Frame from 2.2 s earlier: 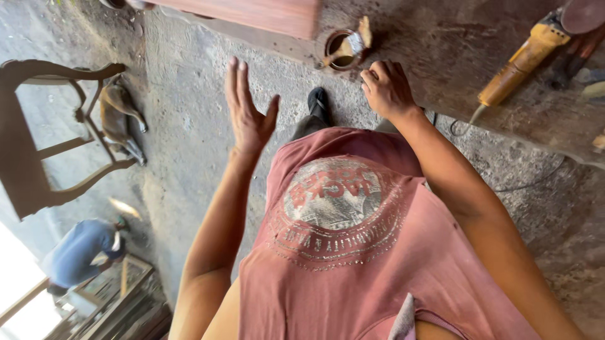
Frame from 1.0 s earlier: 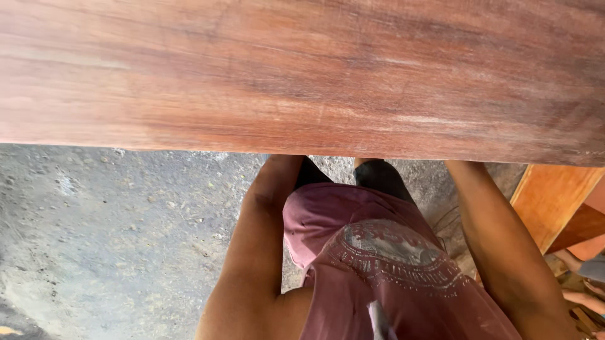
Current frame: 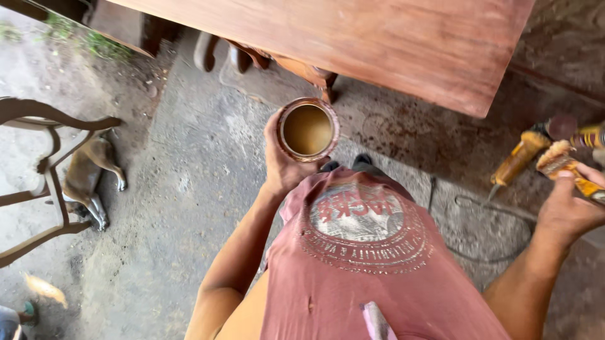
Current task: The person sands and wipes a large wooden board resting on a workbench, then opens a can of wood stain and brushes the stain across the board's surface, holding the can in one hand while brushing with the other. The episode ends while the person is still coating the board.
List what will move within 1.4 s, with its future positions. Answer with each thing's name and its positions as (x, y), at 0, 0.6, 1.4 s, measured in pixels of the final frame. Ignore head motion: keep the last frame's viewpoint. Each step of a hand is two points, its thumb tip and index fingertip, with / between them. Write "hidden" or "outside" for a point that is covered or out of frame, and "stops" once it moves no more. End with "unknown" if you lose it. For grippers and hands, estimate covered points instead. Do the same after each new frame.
open can of wood stain: (308, 130) (264, 13) outside
yellow-handled paintbrush: (575, 173) (491, 17) outside
left hand: (329, 161)/(280, 110) (287, 57)/outside (286, 31)/outside
right hand: (563, 182)/(569, 172) (466, 43)/(477, 27) outside

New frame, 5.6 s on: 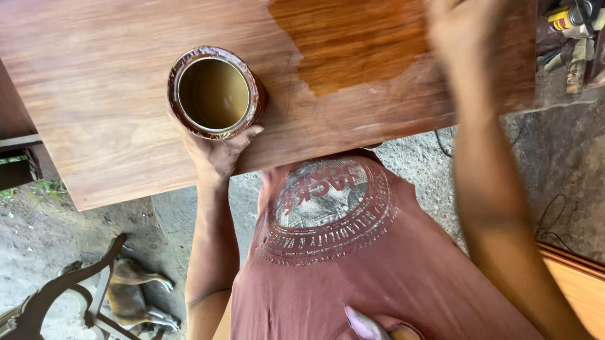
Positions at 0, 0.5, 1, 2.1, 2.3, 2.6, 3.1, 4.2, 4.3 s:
open can of wood stain: (216, 93) (218, 91) (219, 90) (206, 89) (228, 90) (242, 81) (270, 90) (252, 103) (248, 108)
yellow-handled paintbrush: hidden (427, 73) (359, 127) (432, 117) (549, 98) (441, 101) (523, 96) (524, 47) (524, 42)
left hand: (261, 134)/(175, 89) (262, 132)/(171, 84) (262, 128)/(177, 81) (250, 124)/(165, 75) (263, 130)/(186, 73) (277, 123)/(203, 63) (305, 130)/(229, 67) (291, 139)/(211, 86) (290, 143)/(209, 91)
right hand: (416, 3)/(417, 4) (428, 70)/(436, 71) (371, 129)/(369, 133) (432, 114)/(432, 116) (533, 94)/(530, 92) (449, 93)/(448, 106) (507, 93)/(507, 92) unknown

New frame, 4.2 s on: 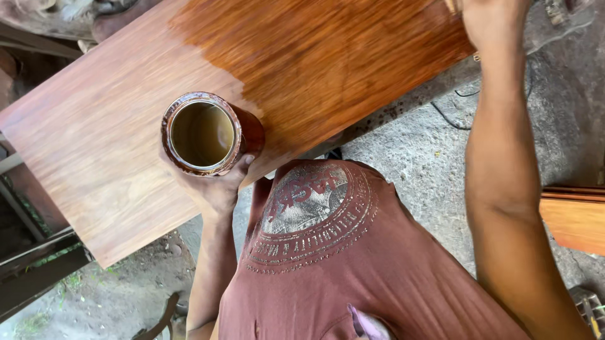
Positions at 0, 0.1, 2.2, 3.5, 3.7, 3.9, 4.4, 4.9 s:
open can of wood stain: (208, 134) (206, 139) (199, 167) (119, 265) (108, 282) (109, 296) (117, 300) (105, 303)
yellow-handled paintbrush: (436, 4) outside outside (272, 157) (242, 181) (347, 96) (257, 129) (159, 216)
left hand: (253, 154)/(170, 131) (252, 158)/(170, 135) (251, 175)/(165, 178) (169, 269)/(90, 274) (156, 285)/(80, 293) (151, 299)/(84, 307) (154, 297)/(92, 311) (146, 290)/(74, 321)

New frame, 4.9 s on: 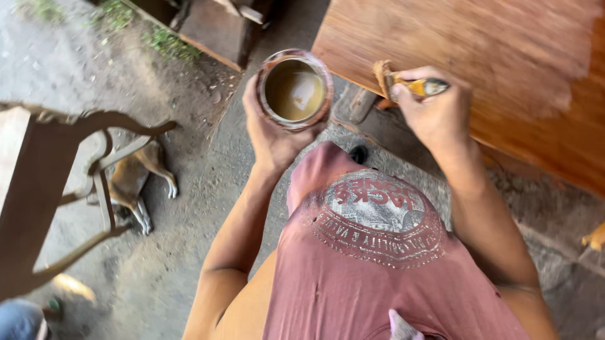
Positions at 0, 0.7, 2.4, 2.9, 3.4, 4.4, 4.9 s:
open can of wood stain: (294, 91) (346, 41) outside outside outside (266, 15) (264, 14)
yellow-handled paintbrush: (412, 85) (355, 40) (446, 60) hidden hidden hidden (407, 115)
left hand: (326, 120)/(260, 72) (349, 86)/outside (309, 50)/outside (303, 49)/outside (304, 41)/outside (289, 60)/outside (286, 58)/outside
right hand: (409, 86)/(412, 80) (345, 47)/(347, 33) (459, 64)/(459, 66) unknown

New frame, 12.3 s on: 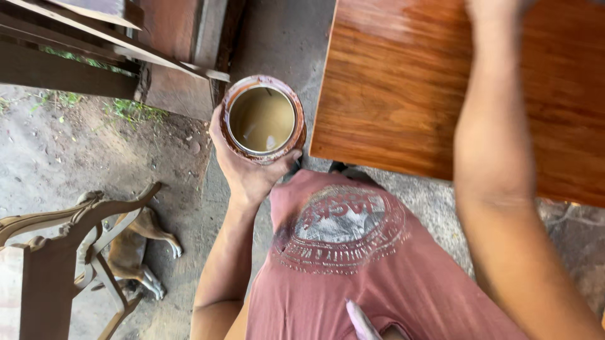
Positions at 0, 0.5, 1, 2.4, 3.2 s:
open can of wood stain: (262, 120) (247, 120) (251, 116) (267, 91) (253, 93)
yellow-handled paintbrush: hidden hidden hidden (522, 47) (501, 29)
left hand: (300, 152)/(228, 102) (283, 149)/(214, 102) (282, 147)/(212, 98) (292, 127)/(237, 70) (284, 127)/(220, 75)

